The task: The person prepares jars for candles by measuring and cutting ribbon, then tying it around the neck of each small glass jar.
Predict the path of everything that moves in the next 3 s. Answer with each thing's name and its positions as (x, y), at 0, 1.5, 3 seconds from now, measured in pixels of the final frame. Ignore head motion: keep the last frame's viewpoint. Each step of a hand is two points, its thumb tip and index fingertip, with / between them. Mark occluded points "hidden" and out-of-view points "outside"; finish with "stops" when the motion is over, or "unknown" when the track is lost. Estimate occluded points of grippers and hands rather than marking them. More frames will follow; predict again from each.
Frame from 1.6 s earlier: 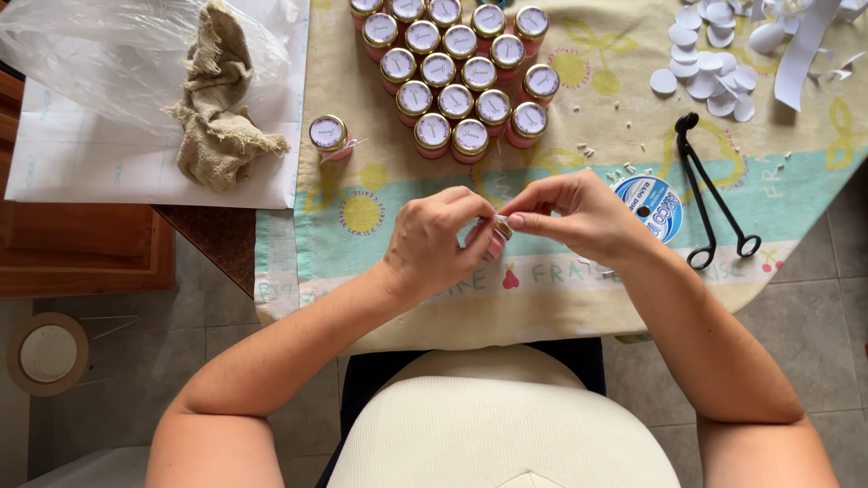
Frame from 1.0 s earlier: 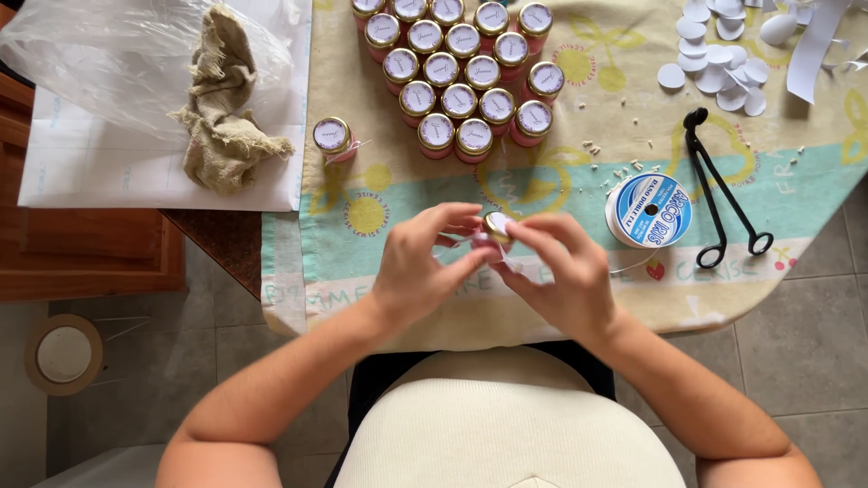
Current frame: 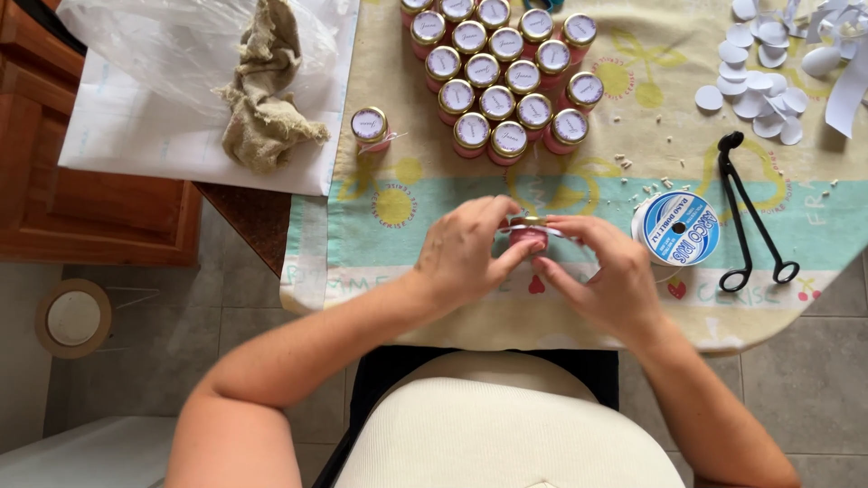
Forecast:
small pink candle jar with gold lid and ribbon: (370, 129) (475, 161) (475, 201)
piece of thin white ribbon: (532, 228) (513, 223) (513, 223)
left hand: (533, 249)/(517, 215) (484, 187)/(459, 137) (440, 214)/(486, 179)
right hand: (538, 257)/(547, 227) (495, 198)/(502, 180) (464, 235)/(468, 152)

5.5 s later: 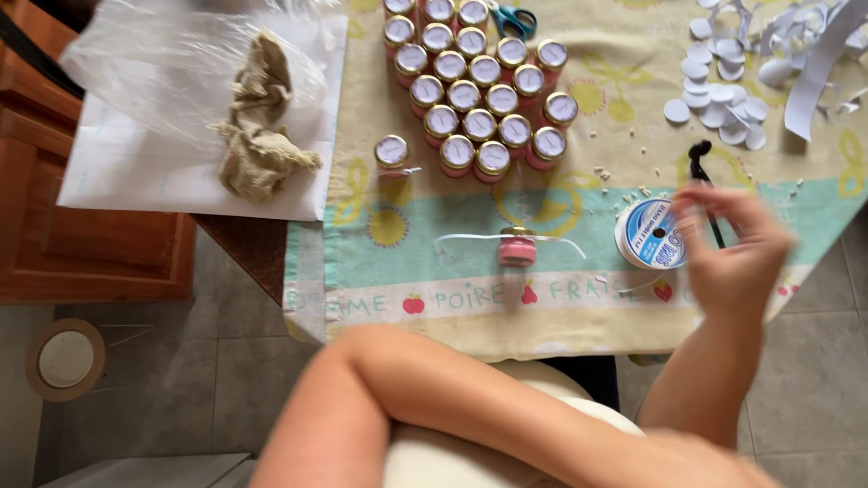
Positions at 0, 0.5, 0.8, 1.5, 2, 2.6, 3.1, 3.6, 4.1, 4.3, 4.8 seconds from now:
right hand: (674, 203)/(679, 194) (545, 243)/(544, 240) (557, 251)/(556, 257) (521, 242)/(520, 230) (520, 236)/(521, 238) (518, 238)/(523, 244) (514, 243)/(516, 244) stops

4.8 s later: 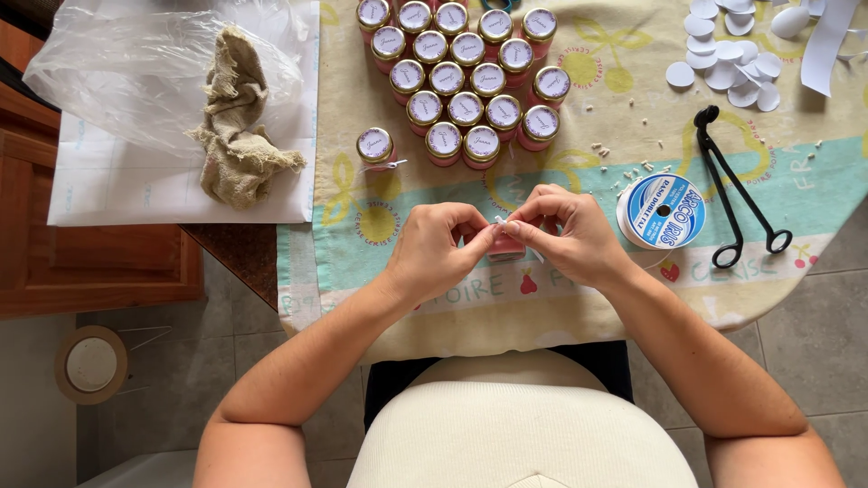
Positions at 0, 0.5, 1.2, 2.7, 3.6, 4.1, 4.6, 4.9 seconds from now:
piece of thin white ribbon: (500, 224) (504, 221) (504, 226) (512, 231) (507, 251) (511, 257) (502, 253) (504, 248)
left hand: (492, 229)/(492, 237) (499, 219)/(505, 215) (503, 226)/(501, 215) (492, 229)/(492, 217) (472, 247)/(496, 211) (488, 252)/(489, 249) (496, 256)/(490, 240) (499, 251)/(491, 234)
right hand: (509, 229)/(507, 230) (508, 225)/(508, 227) (516, 226)/(513, 224) (533, 236)/(533, 236) (535, 238)/(522, 218) (515, 265)/(518, 259) (519, 255)/(522, 260) (519, 254)/(522, 260)

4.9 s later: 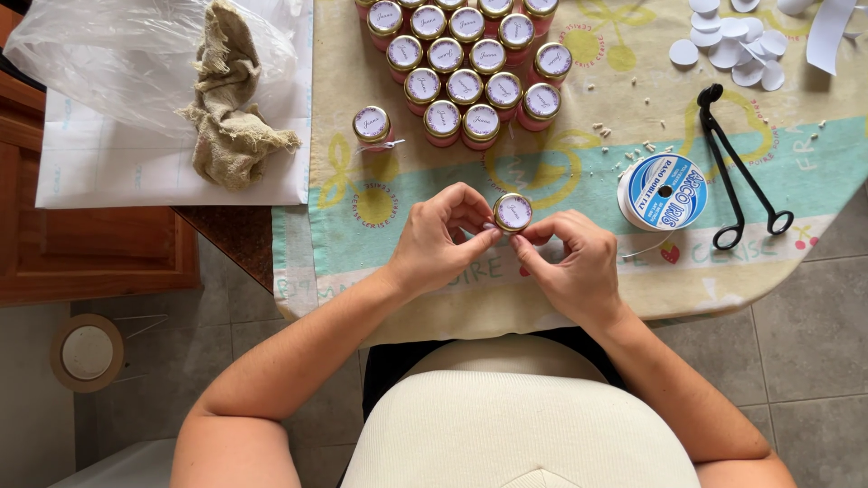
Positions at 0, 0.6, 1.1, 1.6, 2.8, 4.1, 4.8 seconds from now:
small pink candle jar with gold lid: (513, 213) (513, 213) (513, 213) (520, 200) (514, 208) (570, 192) (568, 184)
piece of thin white ribbon: (503, 230) (508, 229) (521, 224) (528, 224) (540, 207) (563, 193) (557, 194)
left hand: (498, 234)/(490, 216) (493, 221)/(487, 210) (505, 238)/(511, 163) (521, 226)/(531, 172) (525, 217)/(514, 165) (566, 223)/(556, 180) (571, 201)/(560, 169)
right hand: (517, 236)/(521, 242) (520, 235)/(526, 238) (536, 230)/(547, 218) (538, 228)/(539, 227) (530, 247)/(550, 232) (570, 189)/(574, 179) (579, 176)/(581, 177)

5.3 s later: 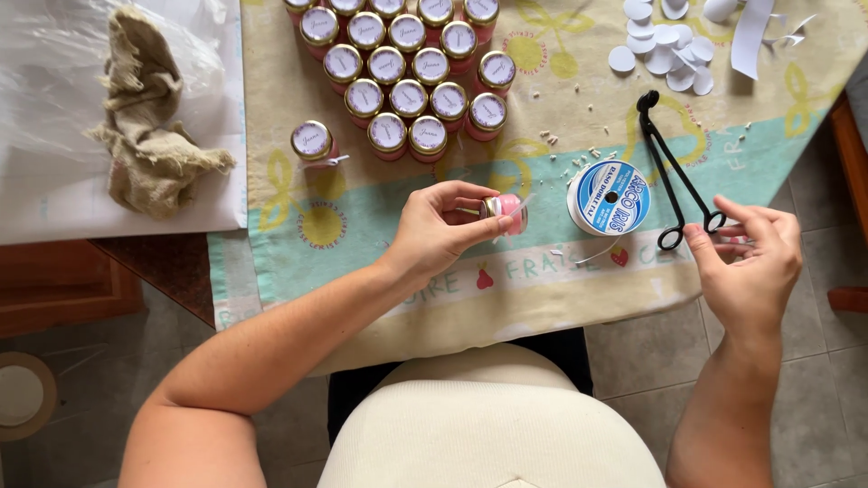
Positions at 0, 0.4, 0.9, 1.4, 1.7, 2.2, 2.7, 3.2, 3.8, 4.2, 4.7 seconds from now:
small pink candle jar with gold lid: (503, 214) (498, 220) (503, 218) (496, 223) (496, 224) (501, 224) (492, 202) (492, 188) (491, 192) (492, 202) (491, 193)
piece of thin white ribbon: (498, 214) (493, 225) (497, 233) (491, 238) (490, 239) (493, 238) (496, 202) (504, 185) (498, 183) (500, 197) (484, 182)
black metal wick trimmer: (673, 174) (670, 172) (667, 236) (588, 271) (582, 269) (592, 266) (605, 283) (596, 268) (585, 265) (588, 268) (593, 268)
left hand: (513, 225)/(501, 203) (506, 236)/(491, 207) (509, 211)/(507, 217) (506, 213)/(498, 227) (505, 214)/(498, 228) (504, 215)/(499, 228) (503, 221)/(504, 193) (502, 194)/(502, 169) (501, 196)/(499, 190) (499, 197)/(503, 200) (502, 200)/(502, 198)
right hand: (693, 224)/(720, 197) (676, 233)/(693, 205) (708, 294)/(674, 270) (646, 315)/(608, 309) (639, 315)/(609, 309) (641, 322)/(606, 310) (649, 339)/(615, 326) (653, 307)/(618, 304) (649, 306)/(613, 301) (652, 311)/(617, 305) (656, 311)/(622, 305)

